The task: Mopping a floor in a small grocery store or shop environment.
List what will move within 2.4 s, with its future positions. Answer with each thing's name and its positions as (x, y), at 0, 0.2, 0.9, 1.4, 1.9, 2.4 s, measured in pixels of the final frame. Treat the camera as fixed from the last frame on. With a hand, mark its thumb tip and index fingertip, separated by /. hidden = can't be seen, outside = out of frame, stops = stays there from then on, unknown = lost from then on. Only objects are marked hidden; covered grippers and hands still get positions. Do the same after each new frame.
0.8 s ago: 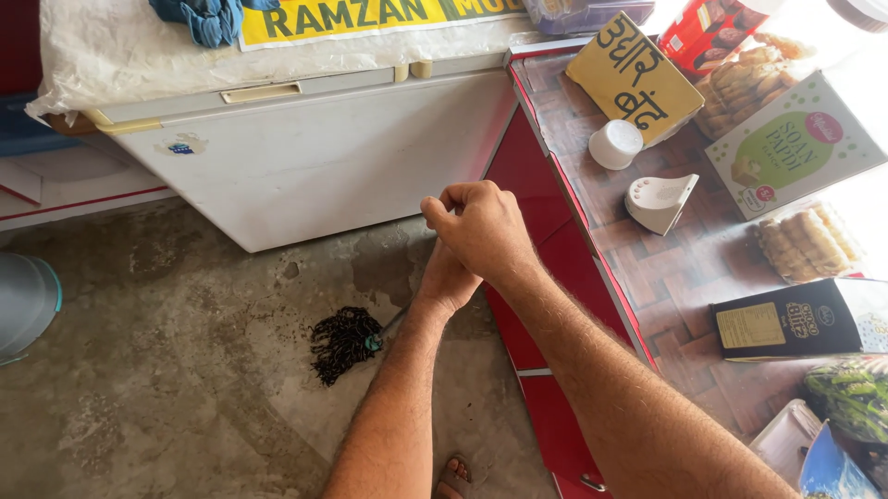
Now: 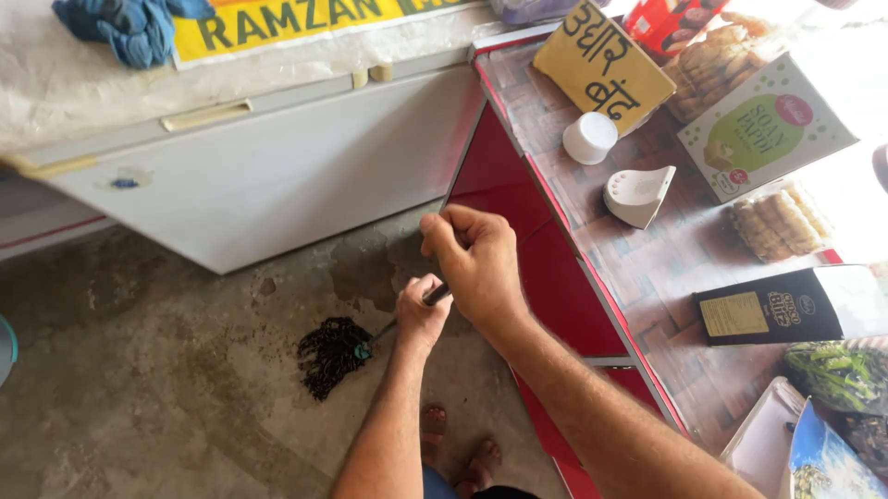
black string mop with long handle: (364, 349) (376, 340) (497, 245) (510, 234) stops
left hand: (451, 292)/(440, 296) (470, 285)/(458, 289) (555, 215)/(548, 226) (563, 210)/(562, 219) (582, 202)/(574, 209) (570, 216)/(559, 211)
right hand: (429, 220)/(433, 252) (462, 214)/(469, 246) (617, 122)/(615, 146) (644, 106)/(641, 131) (673, 95)/(670, 119) (685, 95)/(684, 116)

